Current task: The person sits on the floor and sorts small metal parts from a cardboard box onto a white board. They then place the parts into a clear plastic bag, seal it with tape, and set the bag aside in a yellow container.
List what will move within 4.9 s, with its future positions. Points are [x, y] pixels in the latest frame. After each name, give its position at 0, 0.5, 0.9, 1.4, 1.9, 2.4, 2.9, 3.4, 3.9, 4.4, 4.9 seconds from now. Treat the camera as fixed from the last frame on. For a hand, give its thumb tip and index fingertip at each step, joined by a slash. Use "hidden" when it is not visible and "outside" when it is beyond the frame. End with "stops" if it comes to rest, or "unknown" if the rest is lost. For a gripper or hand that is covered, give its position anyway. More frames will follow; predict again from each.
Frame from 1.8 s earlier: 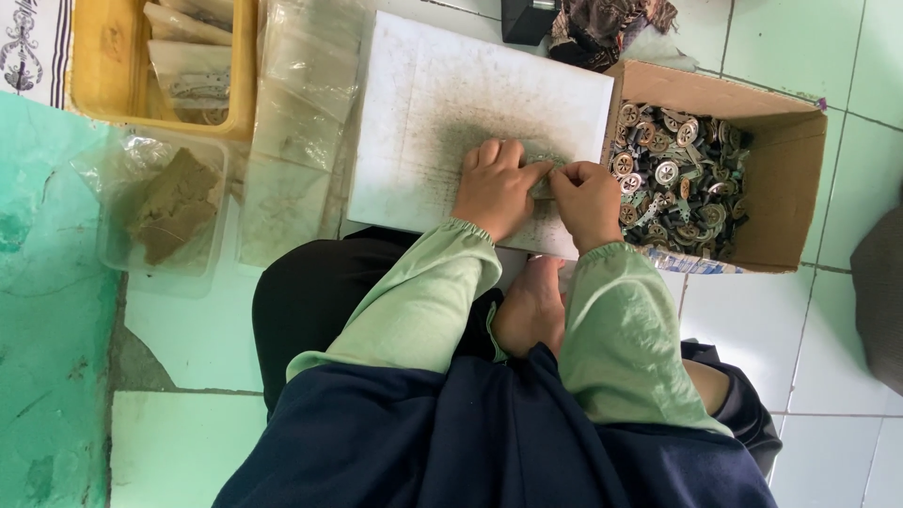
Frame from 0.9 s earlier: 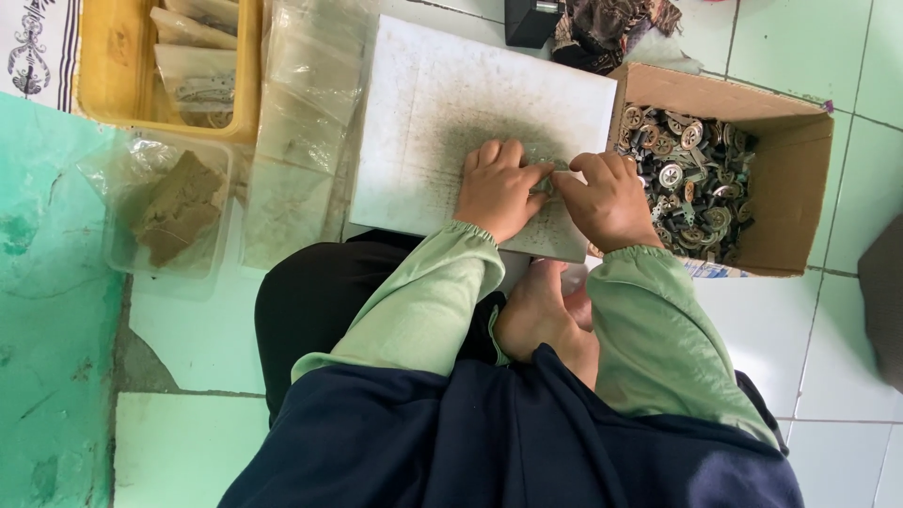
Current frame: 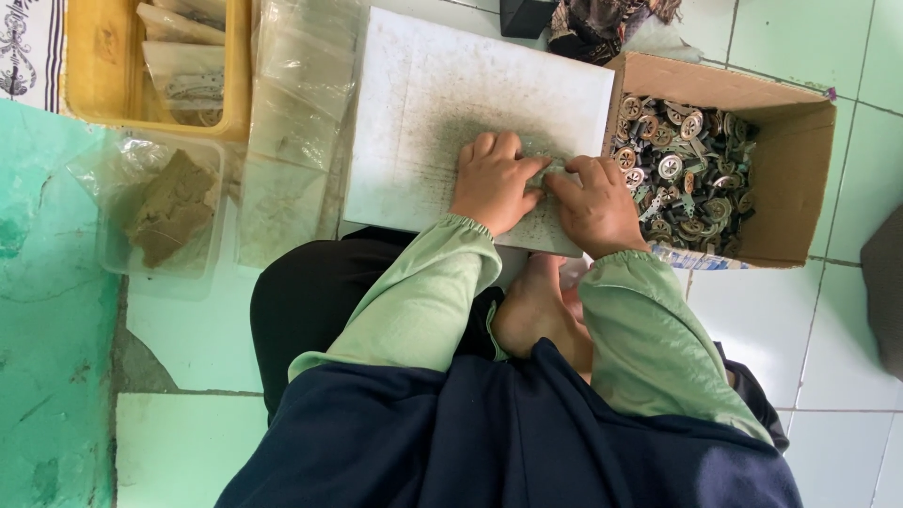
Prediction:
small clear plastic bag of metal parts: [538, 161] [544, 160] [542, 172] [530, 168] [519, 183] [473, 196] [424, 215] [348, 122] [235, 50] [158, 51] [168, 76]
left hand: [537, 190]/[535, 168] [537, 193]/[535, 167] [532, 193]/[535, 149] [520, 191]/[516, 185] [505, 178]/[485, 168] [482, 183]/[480, 181] [422, 191]/[425, 178] [329, 114]/[338, 111] [251, 95]/[241, 113] [153, 125]/[147, 114] [153, 133]/[156, 124]
right hand: [565, 185]/[552, 182] [565, 197]/[544, 182] [529, 207]/[548, 159] [536, 203]/[555, 170] [548, 183]/[548, 177] [487, 239]/[493, 222] [458, 205]/[463, 209] [395, 116]/[416, 87] [280, 79]/[285, 61] [197, 61]/[176, 27] [209, 75]/[201, 61]

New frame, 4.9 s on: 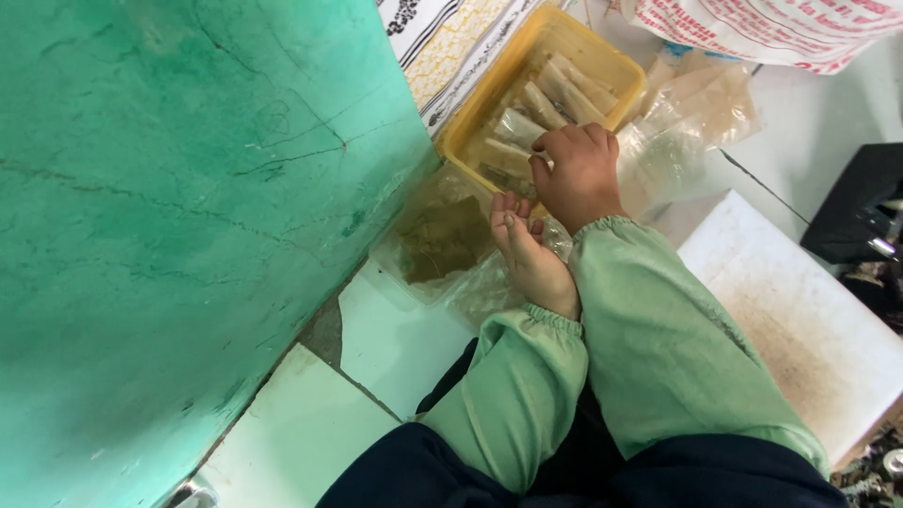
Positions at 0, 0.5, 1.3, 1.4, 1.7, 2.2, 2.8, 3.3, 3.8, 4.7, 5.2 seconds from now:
left hand: [506, 216]/[497, 195] [696, 335]/[692, 301] [690, 497]/[724, 487] [691, 504]/[718, 488] outside/[738, 505] outside outside outside outside [784, 451]/[774, 444] [790, 448]/[781, 446]
right hand: [537, 160]/[542, 149] [656, 345]/[664, 346] outside/[726, 484] [702, 493]/[720, 472] outside outside/[779, 507] [840, 490]/[841, 468] [804, 468]/[817, 438] [799, 467]/[814, 439] [816, 484]/[816, 473] [812, 480]/[807, 474]

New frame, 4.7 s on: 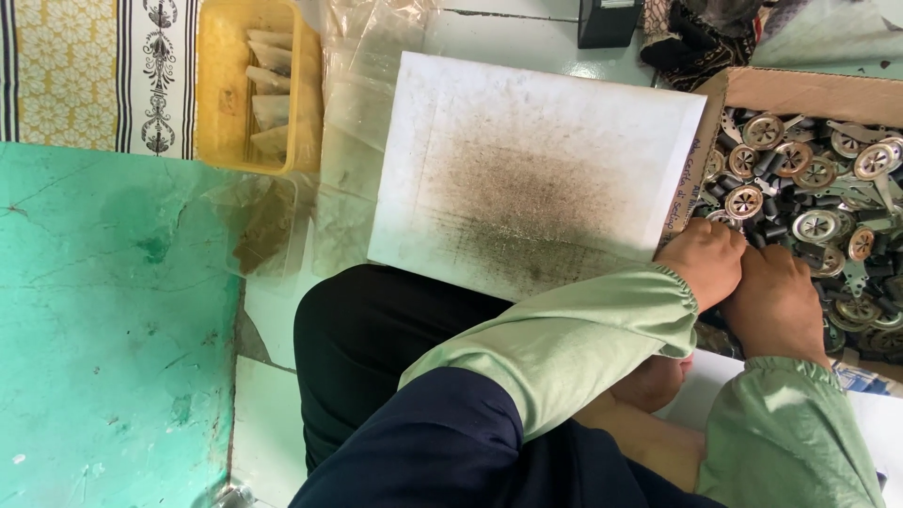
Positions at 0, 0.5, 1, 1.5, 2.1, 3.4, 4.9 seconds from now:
small black cylindrical part: hidden hidden hidden [598, 306] [583, 267] hidden [546, 197]
left hand: [718, 262]/[714, 261] [715, 257]/[713, 259] [750, 250]/[743, 277] [584, 314]/[580, 304] [571, 273]/[597, 263] [532, 196]/[531, 193] [735, 242]/[756, 237]
right hand: [745, 282]/[745, 270] [742, 280]/[740, 276] [781, 289]/[774, 285] [607, 302]/[609, 293] [597, 274]/[598, 265] [554, 198]/[559, 184] [798, 274]/[796, 259]

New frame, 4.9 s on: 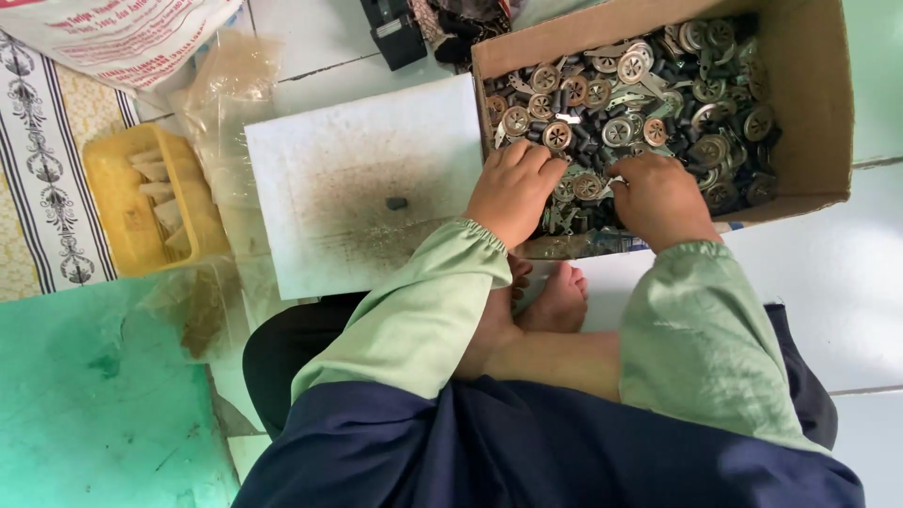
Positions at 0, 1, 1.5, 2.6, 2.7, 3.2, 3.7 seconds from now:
left hand: [544, 180]/[554, 170] [522, 190]/[521, 195] [530, 199]/[542, 180] [505, 236]/[517, 210] [540, 232]/[548, 215] [530, 209]/[528, 191] [523, 216]/[523, 223]
right hand: [616, 184]/[613, 173] [558, 183]/[558, 186] [551, 180]/[557, 178] [549, 151]/[550, 136] [595, 140]/[594, 125] [550, 157]/[549, 148] [552, 136]/[542, 116]

